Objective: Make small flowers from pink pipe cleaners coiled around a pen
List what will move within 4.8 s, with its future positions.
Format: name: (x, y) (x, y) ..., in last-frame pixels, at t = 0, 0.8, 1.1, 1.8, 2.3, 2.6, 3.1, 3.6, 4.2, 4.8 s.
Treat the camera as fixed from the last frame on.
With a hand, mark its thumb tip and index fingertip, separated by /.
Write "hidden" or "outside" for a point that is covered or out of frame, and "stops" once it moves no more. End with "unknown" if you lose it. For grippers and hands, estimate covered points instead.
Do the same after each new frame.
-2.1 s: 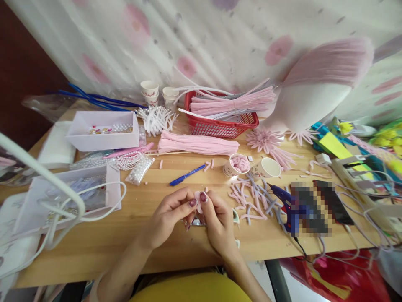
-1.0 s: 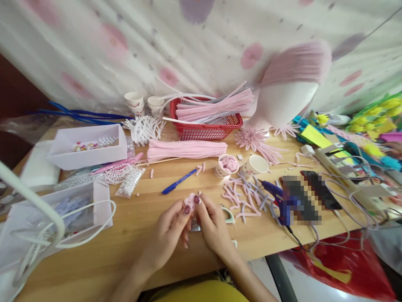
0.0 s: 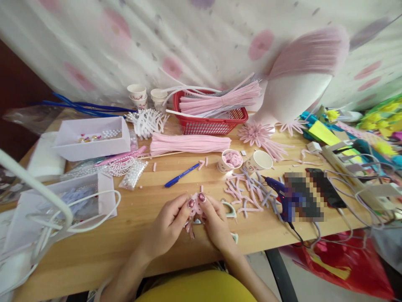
small pink pipe cleaner flower: (195, 204) (192, 204) (193, 203) (192, 205) (193, 204) (193, 207) (192, 200) (191, 201) (192, 205) (186, 210)
left hand: (194, 200)/(192, 217) (191, 197)/(191, 215) (193, 198)/(192, 201) (192, 198)/(191, 201) (191, 199)/(194, 200) (189, 202)/(191, 195) (186, 196)/(193, 194) (184, 195)/(190, 201) (189, 197)/(194, 205) (188, 200)/(189, 205)
right hand: (199, 195)/(198, 215) (196, 199)/(192, 221) (197, 198)/(195, 213) (197, 196)/(198, 211) (199, 199)/(197, 213) (195, 204)/(197, 218) (198, 200)/(199, 216) (196, 202)/(196, 216) (196, 200)/(199, 216) (192, 212)/(186, 221)

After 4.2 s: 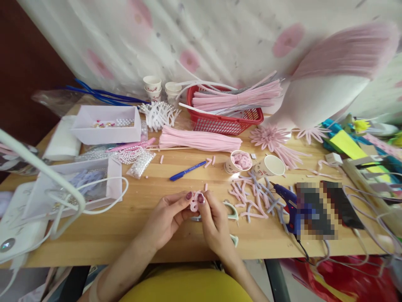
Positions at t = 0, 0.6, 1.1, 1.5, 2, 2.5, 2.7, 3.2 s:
small pink pipe cleaner flower: (195, 201) (189, 205) (188, 206) (193, 200) (195, 209) (195, 208) (193, 204) (196, 200)
left hand: (194, 193)/(197, 201) (192, 195)/(193, 201) (189, 198)/(190, 199) (196, 207)/(198, 196) (195, 208)/(195, 208) (196, 207)/(196, 205) (195, 201)/(196, 198) (190, 195)/(195, 193)
right hand: (200, 197)/(201, 213) (195, 208)/(187, 216) (193, 208)/(186, 217) (197, 200)/(190, 209) (201, 201)/(191, 211) (201, 205)/(193, 213) (204, 205)/(196, 217) (210, 198)/(203, 197)

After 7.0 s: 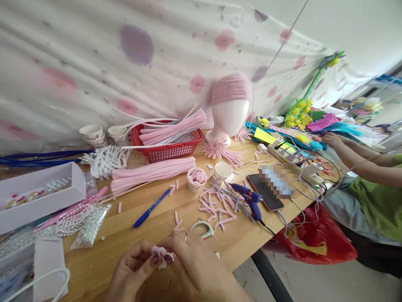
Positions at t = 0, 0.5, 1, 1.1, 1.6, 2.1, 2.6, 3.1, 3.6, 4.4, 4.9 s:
small pink pipe cleaner flower: (160, 257) (160, 244) (163, 249) (163, 248) (163, 246) (168, 242) (167, 246) (162, 251) (161, 249) (151, 268) (166, 298)
left hand: (164, 253)/(159, 259) (164, 244)/(158, 245) (159, 251)/(154, 249) (158, 251)/(154, 248) (159, 250)/(161, 230) (161, 246)/(164, 226) (161, 248)/(168, 225) (151, 243)/(165, 229) (136, 240)/(153, 231) (157, 259)/(152, 265) (169, 297)/(164, 294)
right hand: (168, 258)/(156, 254) (169, 243)/(153, 241) (176, 246)/(161, 259) (177, 245)/(165, 259) (166, 244)/(171, 264) (165, 245)/(170, 263) (163, 245)/(173, 261) (161, 246)/(166, 267) (161, 245)/(160, 267) (167, 263)/(152, 271) (164, 294)/(170, 300)

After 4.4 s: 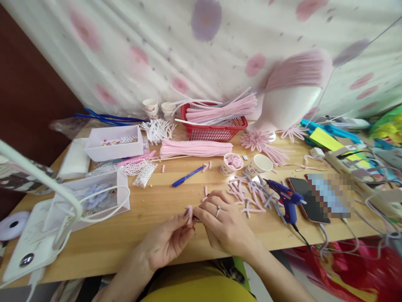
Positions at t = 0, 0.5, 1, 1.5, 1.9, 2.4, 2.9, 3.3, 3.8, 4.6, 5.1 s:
small pink pipe cleaner flower: (190, 215) (198, 239) (197, 207) (190, 197) (192, 204) (189, 203) (187, 192) (179, 197) (183, 212) (195, 200) (195, 201)
white-handled scissors: (214, 220) (214, 220) (214, 220) (214, 220) (214, 220) (214, 220) (214, 220) (211, 217) (229, 232) (212, 216) (210, 215)
left hand: (194, 211)/(189, 213) (201, 239)/(197, 236) (200, 212)/(196, 203) (189, 195)/(193, 196) (196, 205)/(196, 204) (191, 203)/(189, 204) (186, 194)/(184, 194) (176, 197)/(175, 198) (166, 212)/(180, 216) (189, 208)/(198, 210) (192, 210)/(201, 212)
right hand: (204, 215)/(191, 216) (198, 235)/(201, 242) (201, 206)/(199, 211) (201, 197)/(196, 196) (194, 195)/(195, 203) (196, 195)/(195, 201) (228, 228)/(220, 219) (227, 227)/(220, 216) (233, 281)/(231, 236) (213, 230)/(224, 223) (209, 225)/(218, 218)

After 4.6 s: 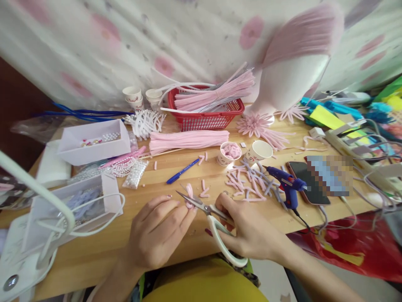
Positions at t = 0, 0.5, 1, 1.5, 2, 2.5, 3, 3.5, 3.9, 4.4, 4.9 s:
small pink pipe cleaner flower: (190, 201) (190, 202) (188, 205) (184, 208) (185, 226) (182, 226) (185, 227) (184, 222) (182, 216) (179, 198) (189, 204)
white-handled scissors: (211, 214) (208, 212) (210, 214) (215, 212) (210, 225) (212, 226) (213, 225) (212, 223) (216, 211) (205, 207) (205, 207)
left hand: (184, 211)/(194, 212) (187, 213)/(198, 212) (185, 214)/(197, 215) (177, 213)/(187, 217) (179, 226)/(182, 232) (167, 223)/(176, 229) (170, 222)/(179, 230) (173, 220)/(180, 224) (169, 217)/(180, 221) (174, 198)/(172, 200) (190, 204)/(191, 212)
right hand: (213, 228)/(224, 220) (209, 223)/(218, 215) (216, 222)/(222, 216) (209, 226)/(223, 216) (208, 255)/(215, 224) (208, 252)/(218, 227) (215, 236)/(223, 225) (216, 231)/(221, 225) (216, 216)/(226, 216) (211, 208)/(209, 211) (191, 202)/(195, 215)

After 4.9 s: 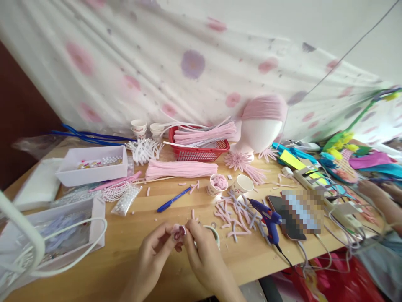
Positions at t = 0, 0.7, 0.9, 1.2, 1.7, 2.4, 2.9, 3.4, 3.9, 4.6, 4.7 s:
small pink pipe cleaner flower: (180, 233) (181, 229) (179, 232) (206, 201) (220, 179) hidden hidden hidden hidden hidden hidden
left hand: (182, 232)/(181, 242) (181, 230)/(182, 234) (178, 231)/(180, 233) (172, 235)/(176, 231) (165, 239)/(172, 245) (167, 235)/(172, 227) (160, 232)/(169, 228) (158, 232)/(167, 229) (158, 233)/(167, 228) (157, 236)/(166, 230) (157, 236)/(166, 230)
right hand: (182, 230)/(185, 246) (182, 226)/(188, 242) (180, 229)/(186, 243) (208, 200)/(214, 215) (227, 178)/(229, 185) (223, 160)/(227, 176) (187, 169)/(186, 168) (188, 168)/(185, 166) unknown

